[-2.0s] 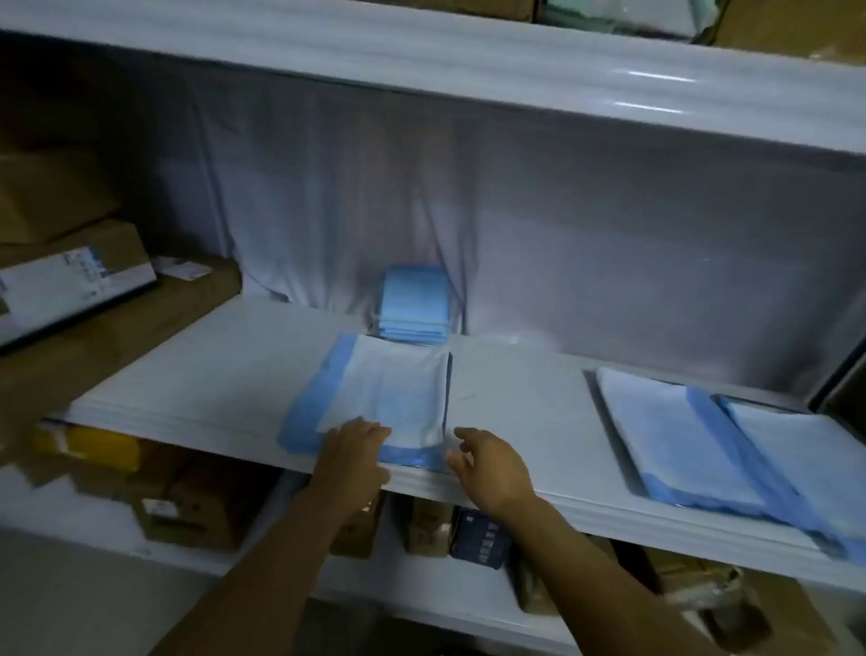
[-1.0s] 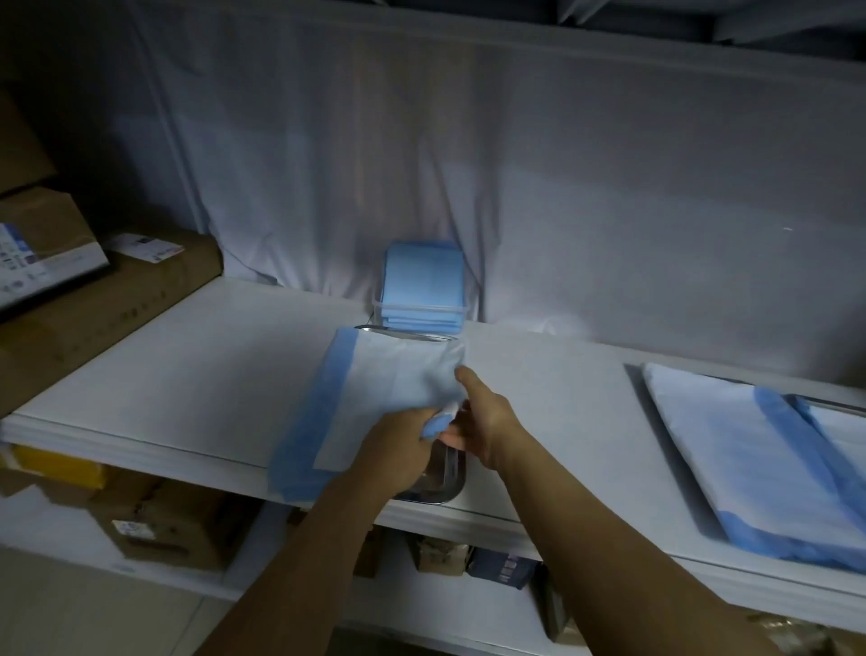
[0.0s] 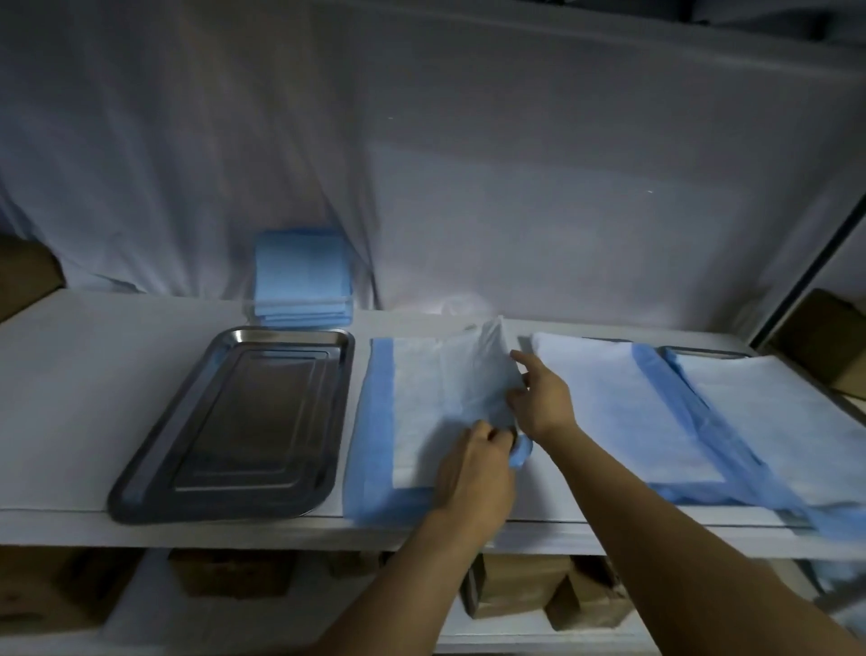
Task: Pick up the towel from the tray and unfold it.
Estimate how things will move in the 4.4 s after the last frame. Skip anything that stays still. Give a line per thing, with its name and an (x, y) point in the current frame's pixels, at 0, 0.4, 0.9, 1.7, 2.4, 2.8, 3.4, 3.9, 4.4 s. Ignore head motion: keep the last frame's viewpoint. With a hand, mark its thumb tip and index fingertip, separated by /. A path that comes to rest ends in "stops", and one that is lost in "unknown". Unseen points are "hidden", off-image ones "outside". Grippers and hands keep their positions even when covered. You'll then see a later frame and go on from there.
white pad with blue border and backing: (436, 413) (451, 421) (451, 421) (451, 421) hidden hidden hidden hidden hidden
white pad with blue border and backing: (633, 417) (633, 417) (633, 415) (458, 406) (478, 429) stops
white pad with blue border and backing: (778, 433) (778, 433) (778, 433) (778, 433) (778, 433) (778, 433) (785, 433) (678, 426) (527, 375)
left hand: (507, 460)/(509, 430) (525, 422)/(523, 444) (592, 391)/(581, 387) (399, 383)/(397, 336) (611, 413)/(620, 418) (691, 412)/(697, 420) (747, 394)/(740, 416) (692, 389)/(707, 372) (527, 337)/(540, 311)
right hand: (516, 394)/(512, 357) (560, 431)/(598, 420) (589, 410)/(597, 437) (525, 378)/(515, 361) (671, 413)/(664, 398) (771, 444)/(799, 434) (777, 422)/(779, 427) (772, 422)/(768, 430) (576, 398)/(579, 413)

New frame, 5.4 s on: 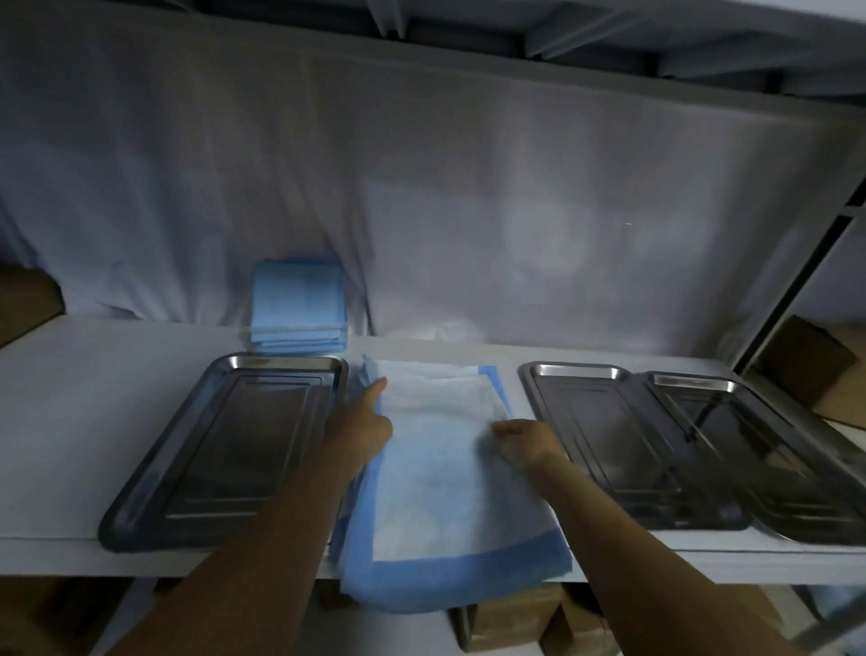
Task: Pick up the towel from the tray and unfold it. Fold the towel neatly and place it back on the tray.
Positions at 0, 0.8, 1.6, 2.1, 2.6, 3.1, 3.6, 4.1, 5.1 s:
white pad with blue border and backing: (447, 480) (431, 475) (428, 492) (440, 488) (476, 474) (455, 494) (474, 503) (478, 514) (425, 383)
left hand: (385, 423)/(387, 376) (395, 423)/(397, 402) (426, 421)/(414, 407) (420, 429)/(421, 401) (380, 436)/(358, 414) (543, 481)/(521, 476) (461, 412)/(480, 411) (349, 408)/(339, 387) unknown
right hand: (497, 437)/(493, 429) (398, 404)/(416, 413) (421, 401)/(418, 405) (418, 417)/(420, 424) (564, 398)/(565, 410) (545, 388)/(568, 402) (519, 453)/(531, 434) (617, 437)/(623, 422) unknown

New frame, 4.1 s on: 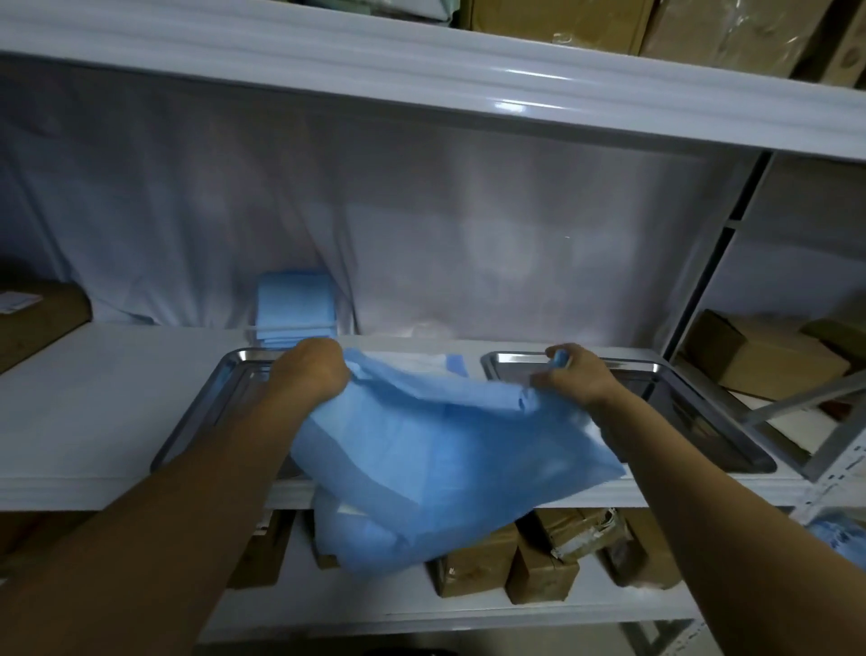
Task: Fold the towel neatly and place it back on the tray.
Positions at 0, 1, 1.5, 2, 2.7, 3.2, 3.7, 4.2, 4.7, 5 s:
white pad with blue border and backing: (440, 453) (397, 357) (380, 317) (366, 385) (397, 404) (417, 420) (426, 442) (429, 435) (423, 443) (407, 422)

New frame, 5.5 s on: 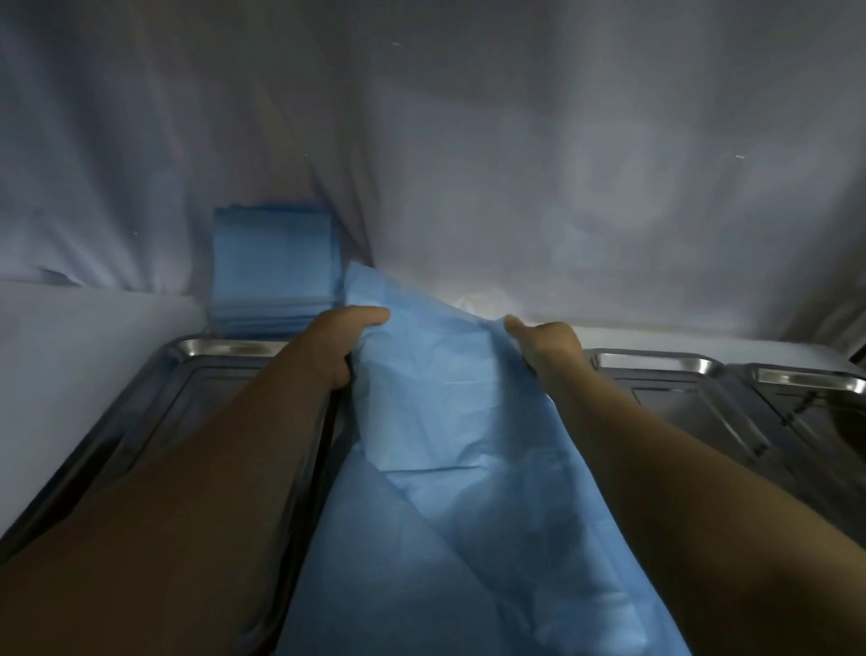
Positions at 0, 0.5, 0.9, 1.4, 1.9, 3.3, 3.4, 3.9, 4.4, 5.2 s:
white pad with blue border and backing: (460, 487) (452, 482) (453, 473) (491, 466) (490, 485) (470, 532) (466, 530) (503, 546) (519, 596) (516, 613)
left hand: (390, 315)/(398, 319) (377, 311)/(390, 310) (362, 307)/(377, 307) (407, 302)/(430, 319) (404, 323)/(379, 330) (409, 470)/(392, 421) (410, 491)/(378, 414) (357, 579)/(346, 546) outside outside/(326, 655)
right hand: (503, 313)/(517, 347) (539, 295)/(525, 305) (487, 294)/(494, 318) (570, 261)/(570, 277) (520, 286)/(535, 273) (481, 422)/(481, 394) (534, 435)/(528, 412) (707, 653)/outside outside outside

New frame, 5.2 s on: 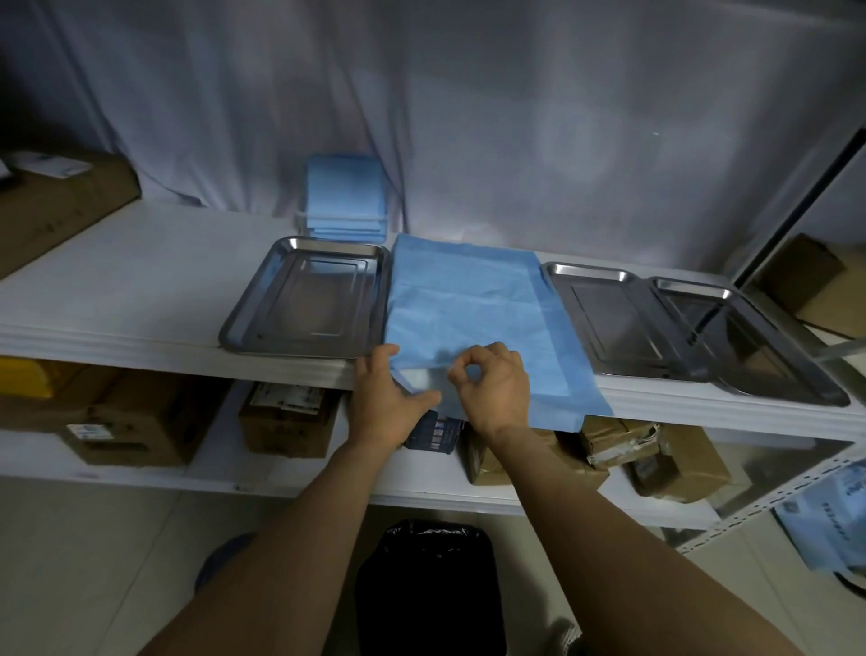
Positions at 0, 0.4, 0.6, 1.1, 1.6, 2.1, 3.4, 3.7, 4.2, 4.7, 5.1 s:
white pad with blue border and backing: (480, 325) (479, 330) (478, 331) (481, 331) (470, 329) (490, 303) (460, 297) (468, 294) (474, 288) (477, 277) (471, 299)
left hand: (436, 394)/(398, 346) (382, 374)/(381, 363) (399, 403)/(392, 369) (408, 375)/(410, 373) (384, 377)/(380, 375) (386, 301)/(397, 289) (404, 251)/(390, 250) (427, 249)/(417, 228) (444, 288)/(433, 269) (435, 302)/(441, 294) (414, 311)/(418, 313)
right hand: (456, 362)/(457, 366) (462, 369)/(462, 372) (455, 384)/(457, 390) (534, 407)/(489, 434) (546, 379)/(550, 388) (609, 318)/(612, 329) (529, 268)/(530, 259) (501, 251)/(505, 260) (484, 292)/(498, 279) (486, 287)/(488, 291) (540, 316)/(531, 315)

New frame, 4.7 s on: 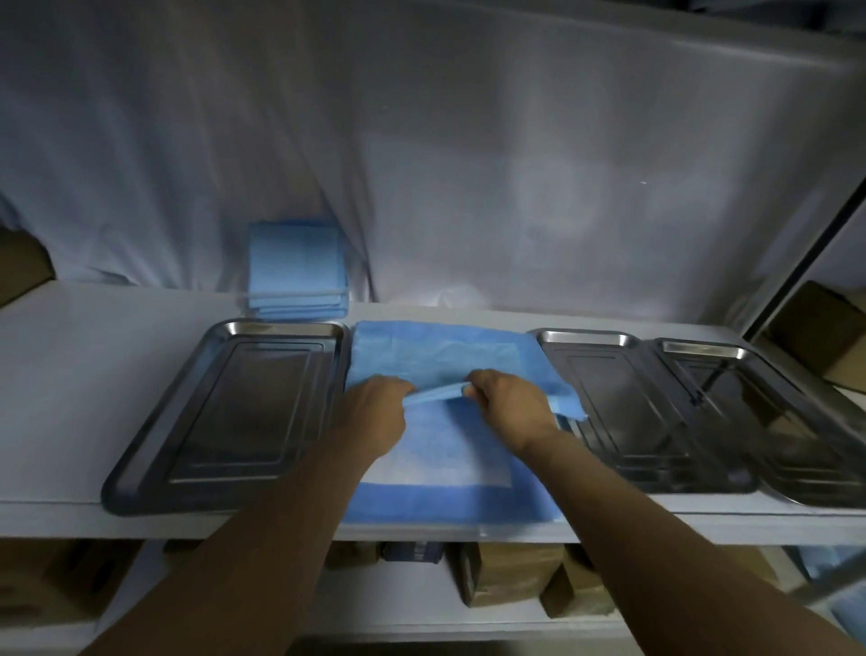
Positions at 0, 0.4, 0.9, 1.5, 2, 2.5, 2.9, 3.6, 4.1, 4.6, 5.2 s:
white pad with blue border and backing: (453, 368) (447, 403) (461, 412) (451, 408) (455, 412) (456, 415) (459, 413) (470, 410) (448, 340) (455, 345) (435, 427)
left hand: (403, 403)/(411, 388) (373, 428)/(381, 423) (347, 392)/(340, 409) (349, 379)/(346, 368) (391, 379)/(389, 359) (437, 433)/(408, 375) (439, 457)/(426, 391) (404, 388)/(408, 379) (420, 343)/(422, 339) (423, 352)/(448, 327) (411, 482)/(415, 477)
right hand: (465, 383)/(468, 383) (536, 422)/(524, 417) (561, 415)/(568, 407) (551, 380)/(557, 379) (529, 379)/(528, 359) (477, 405)/(491, 378) (433, 443)/(435, 394) (454, 402)/(438, 374) (465, 344)/(455, 338) (490, 359)/(480, 342) (476, 483)/(470, 466)

